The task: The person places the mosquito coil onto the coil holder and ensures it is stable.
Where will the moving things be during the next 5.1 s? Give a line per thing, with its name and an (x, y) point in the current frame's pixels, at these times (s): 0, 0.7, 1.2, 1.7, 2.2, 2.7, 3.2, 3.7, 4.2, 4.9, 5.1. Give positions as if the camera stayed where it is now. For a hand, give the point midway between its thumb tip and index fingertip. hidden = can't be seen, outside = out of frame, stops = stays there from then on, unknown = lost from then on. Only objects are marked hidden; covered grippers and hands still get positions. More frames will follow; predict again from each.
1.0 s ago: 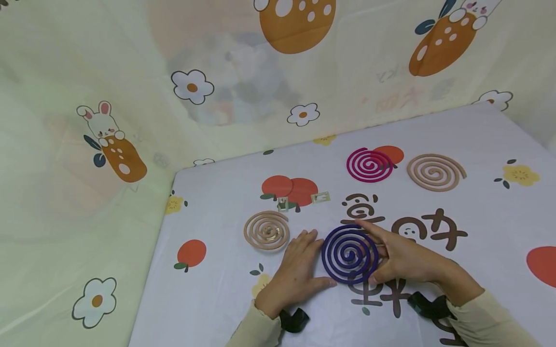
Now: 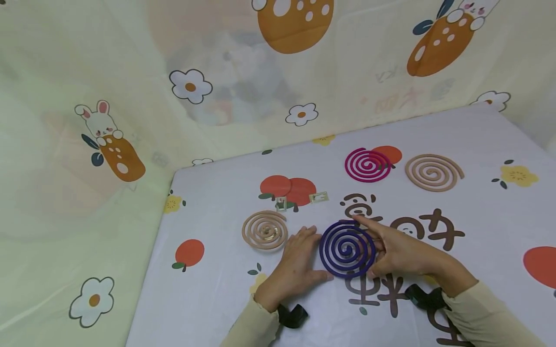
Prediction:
dark purple mosquito coil: (347, 250) (345, 234) (344, 225) (341, 218) (340, 214) (339, 210) stops
left hand: (334, 253) (333, 238) (334, 230) (333, 223) (333, 220) (336, 216) stops
right hand: (365, 240) (364, 228) (361, 220) (360, 213) (359, 209) (357, 205) stops

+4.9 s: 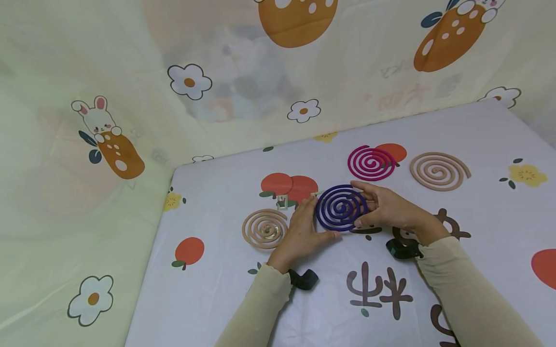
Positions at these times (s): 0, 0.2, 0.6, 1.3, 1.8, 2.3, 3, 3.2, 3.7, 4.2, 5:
right hand: (359, 201) (359, 201) (360, 201) (359, 200) (358, 200) (359, 200) (361, 196) (362, 192) (372, 175) (379, 167) (387, 144)

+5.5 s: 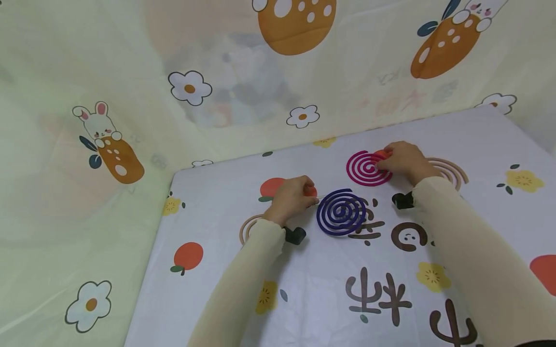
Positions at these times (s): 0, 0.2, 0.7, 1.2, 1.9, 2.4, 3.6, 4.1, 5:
magenta mosquito coil: (370, 168) (370, 167) (370, 168) (371, 168) (374, 172) (378, 173) (391, 191) (398, 205) (399, 224)
small metal coil holder: hidden hidden (318, 197) (314, 195) (310, 200) (311, 205) (348, 253) (356, 268) (366, 270)
left hand: (323, 193) (324, 197) (323, 197) (320, 196) (314, 202) (314, 205) (349, 249) (357, 263) (369, 267)
right hand: (388, 158) (390, 161) (388, 164) (390, 164) (392, 168) (394, 167) (410, 184) (420, 198) (426, 215)

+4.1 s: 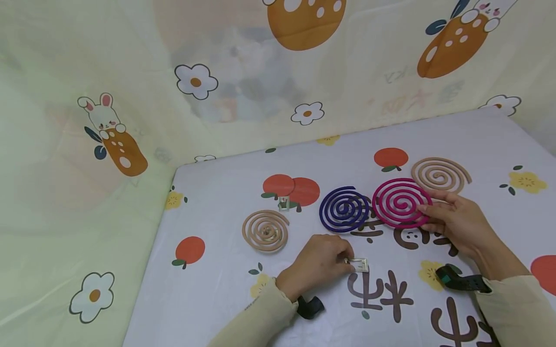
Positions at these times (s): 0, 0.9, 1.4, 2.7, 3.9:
magenta mosquito coil: (402, 203) (403, 222) (400, 231) (380, 256) (370, 262)
left hand: (359, 260) (372, 265) (363, 266) (367, 280) (366, 283)
right hand: (424, 197) (429, 214) (423, 224) (400, 239) (385, 241)

